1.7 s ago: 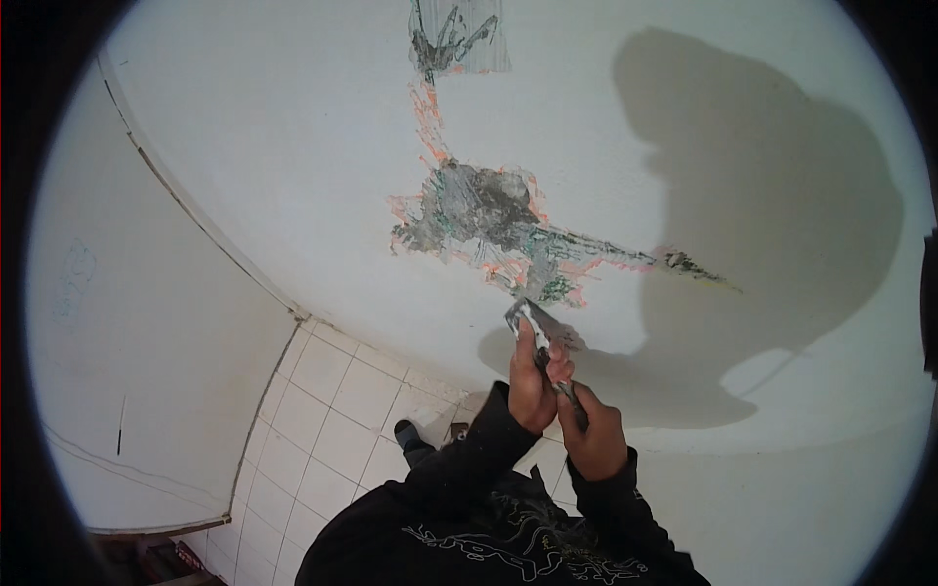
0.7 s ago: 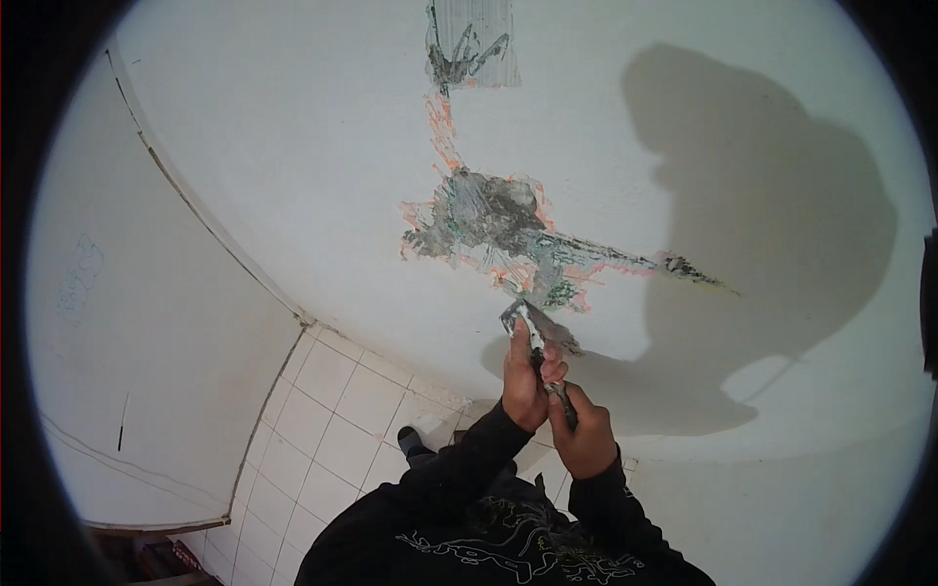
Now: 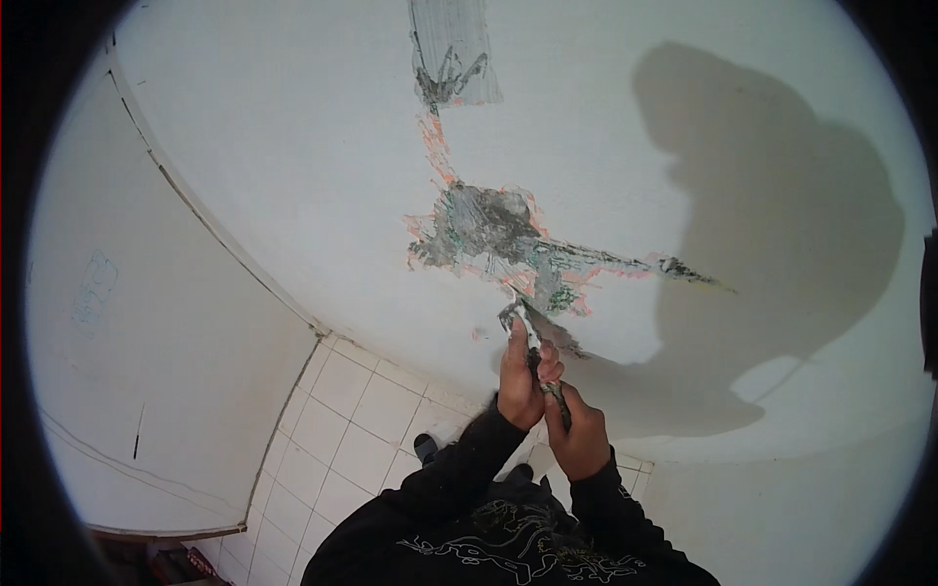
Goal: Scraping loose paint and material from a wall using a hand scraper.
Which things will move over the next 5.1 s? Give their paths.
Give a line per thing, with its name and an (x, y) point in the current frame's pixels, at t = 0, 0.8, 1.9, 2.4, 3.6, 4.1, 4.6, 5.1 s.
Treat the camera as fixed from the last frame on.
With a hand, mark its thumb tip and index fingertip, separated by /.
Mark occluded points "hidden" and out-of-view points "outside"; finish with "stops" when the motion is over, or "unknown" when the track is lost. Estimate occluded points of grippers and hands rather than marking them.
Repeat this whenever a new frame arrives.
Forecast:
metal hand scraper: (535, 359) (525, 348) (518, 351) (534, 359) (506, 336) (520, 351) (500, 333) (490, 318)
left hand: (507, 317)/(534, 347) (496, 308)/(524, 336) (495, 318)/(523, 336) (507, 318)/(534, 339) (481, 303)/(508, 319) (491, 315)/(522, 330) (473, 298)/(503, 314) (461, 286)/(495, 306)
right hand: (546, 397)/(550, 381) (541, 387)/(545, 373) (538, 395)/(543, 381) (547, 395)/(551, 386) (521, 380)/(528, 367) (531, 389)/(537, 380) (517, 377)/(523, 359) (514, 367)/(516, 350)

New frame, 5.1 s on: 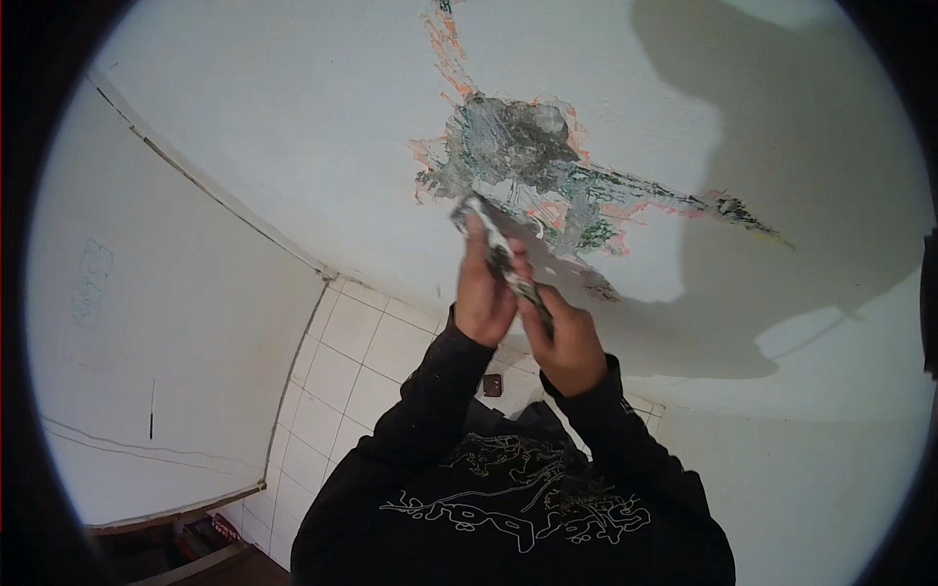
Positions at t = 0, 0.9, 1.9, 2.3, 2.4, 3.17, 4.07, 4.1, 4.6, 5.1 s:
metal hand scraper: (501, 259) (621, 317) (591, 313) (559, 283) (552, 278) (571, 307) (550, 288) (536, 275) (584, 308) (578, 289)
left hand: (466, 224)/(506, 245) (578, 270)/(609, 278) (558, 263)/(594, 288) (525, 243)/(566, 264) (525, 243)/(563, 269) (540, 263)/(578, 285) (520, 251)/(559, 272) (511, 244)/(549, 265) (557, 264)/(592, 285) (543, 243)/(582, 267)
right hand: (529, 313)/(531, 294) (633, 371)/(636, 334) (600, 362)/(606, 334) (584, 344)/(592, 314) (581, 347)/(588, 315) (590, 363)/(595, 331) (577, 342)/(583, 312) (568, 336)/(573, 307) (602, 361)/(605, 330) (597, 349)/(604, 316)

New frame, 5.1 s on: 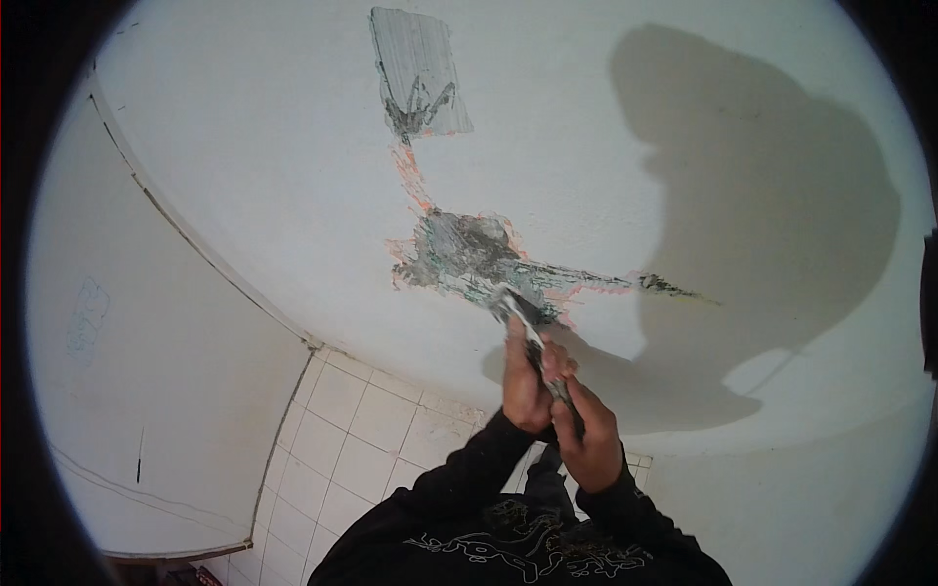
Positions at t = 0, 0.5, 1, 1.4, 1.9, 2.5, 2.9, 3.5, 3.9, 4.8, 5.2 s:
metal hand scraper: (541, 357) (538, 362) (554, 365) (533, 353) (521, 359) (487, 340) (503, 353) (501, 347) (522, 360) (509, 362) (528, 396)
left hand: (508, 318)/(543, 338) (511, 324)/(545, 344) (521, 319)/(556, 341) (498, 313)/(535, 335) (490, 319)/(528, 337) (459, 305)/(490, 324) (470, 308)/(504, 328) (472, 313)/(510, 331) (486, 313)/(520, 335) (482, 329)/(514, 342) (488, 353)/(512, 353)
right hand: (560, 408)/(566, 379) (559, 415)/(566, 386) (566, 411)/(576, 379) (551, 401)/(555, 371) (541, 407)/(544, 376) (511, 393)/(516, 360) (520, 395)/(524, 364) (524, 398)/(527, 368) (535, 402)/(540, 377) (537, 406)/(540, 378) (540, 443)/(546, 410)

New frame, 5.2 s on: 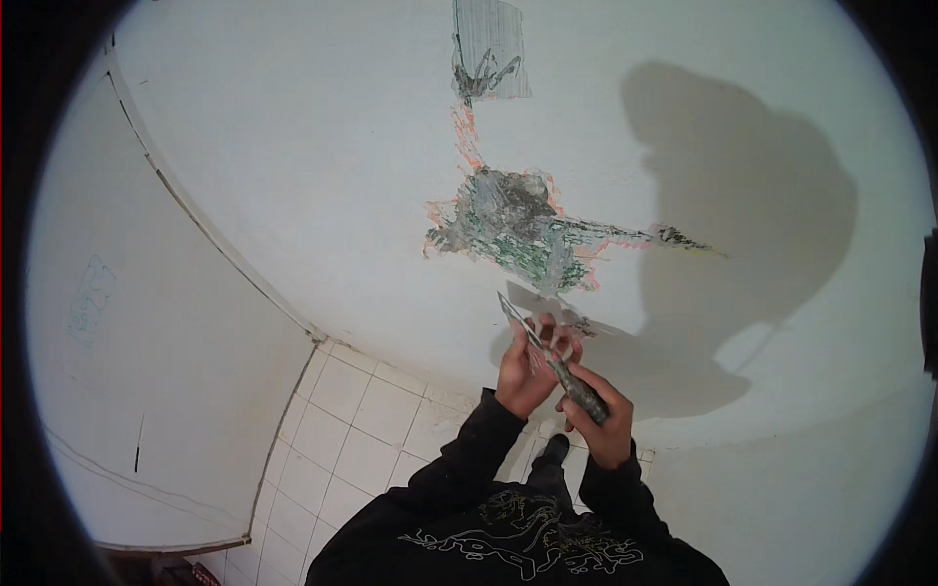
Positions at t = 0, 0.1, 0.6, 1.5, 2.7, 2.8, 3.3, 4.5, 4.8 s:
metal hand scraper: (553, 360) (556, 377) (610, 399) (593, 363) (546, 329) (543, 333) (568, 343) (563, 339) (564, 354)
left hand: (513, 321)/(537, 320) (514, 331)/(535, 333) (561, 358)/(579, 372) (485, 294)/(475, 252) (439, 281)/(412, 246) (439, 278)/(412, 245) (436, 270)/(413, 240) (441, 258)/(421, 227) (438, 261)/(427, 214)
right hand: (565, 405)/(570, 374) (562, 420)/(570, 386) (591, 413)/(593, 409) (570, 361)/(577, 377) (537, 319)/(552, 348) (534, 335)/(553, 360) (550, 352)/(573, 375) (547, 351)/(554, 361) (540, 370)/(547, 376)

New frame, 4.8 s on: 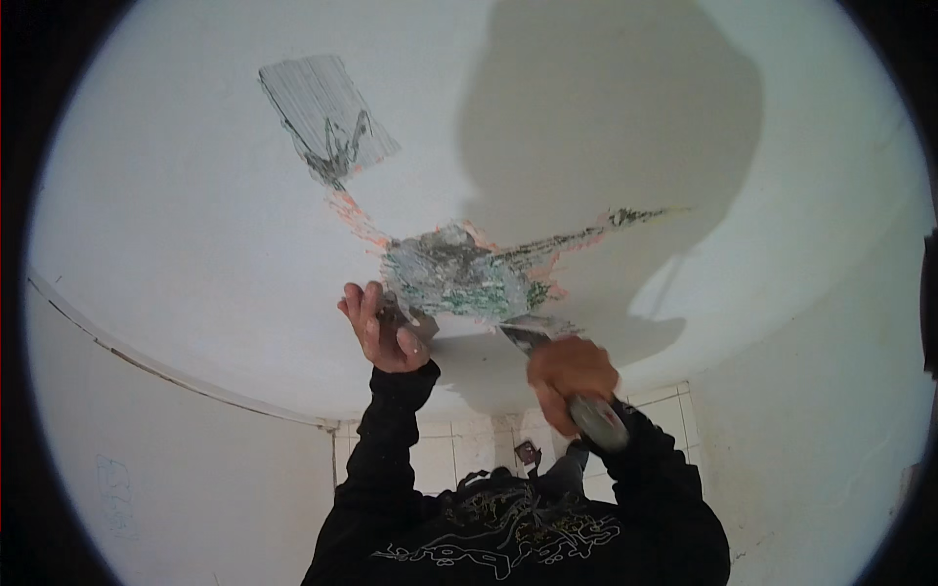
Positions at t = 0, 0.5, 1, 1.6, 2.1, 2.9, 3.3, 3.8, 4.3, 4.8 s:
metal hand scraper: (561, 375) (552, 375) (555, 370) (580, 391) (570, 386) (536, 365) (607, 372) (620, 376) (624, 355) (615, 352)
left hand: (396, 342)/(362, 299) (402, 339)/(362, 319) (398, 338)/(364, 324) (398, 341)/(367, 324) (400, 343)/(367, 327) (400, 343)/(368, 325) (400, 345)/(369, 327) (399, 342)/(366, 327) (408, 360)/(363, 318) (421, 324)/(383, 287)
right hand: (546, 402)/(555, 404) (530, 397)/(553, 402) (534, 375)/(562, 386) (526, 379)/(546, 386) (528, 379)/(543, 387) (529, 379)/(546, 393) (574, 371)/(584, 379) (597, 385)/(590, 387) (574, 328)/(579, 349) (553, 337)/(558, 342)

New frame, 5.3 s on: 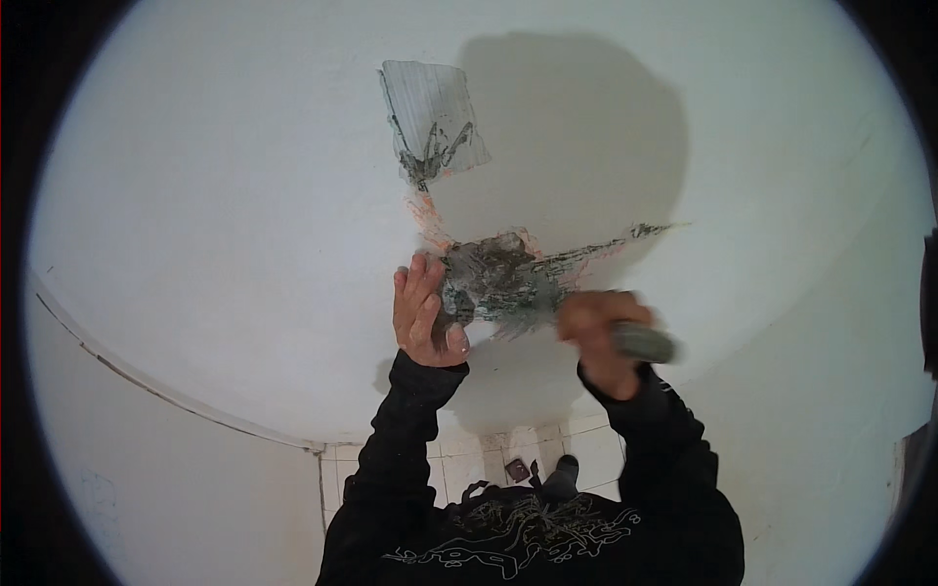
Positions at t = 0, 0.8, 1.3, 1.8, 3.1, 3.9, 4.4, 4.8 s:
metal hand scraper: (605, 327) (515, 374) (520, 376) (523, 373) (532, 377) (537, 382) (538, 375) (536, 383)
left hand: (452, 321)/(428, 292) (517, 345)/(537, 351) (523, 327)/(553, 343) (523, 327)/(554, 347) (530, 328)/(561, 348) (532, 322)/(564, 342) (524, 317)/(562, 343) (523, 317)/(561, 342)
right hand: (586, 325)/(597, 346) (522, 456)/(532, 430) (525, 403)/(512, 405) (526, 411)/(520, 417) (530, 407)/(522, 413) (529, 415)/(523, 411) (526, 408)/(528, 407) (526, 407)/(526, 408)

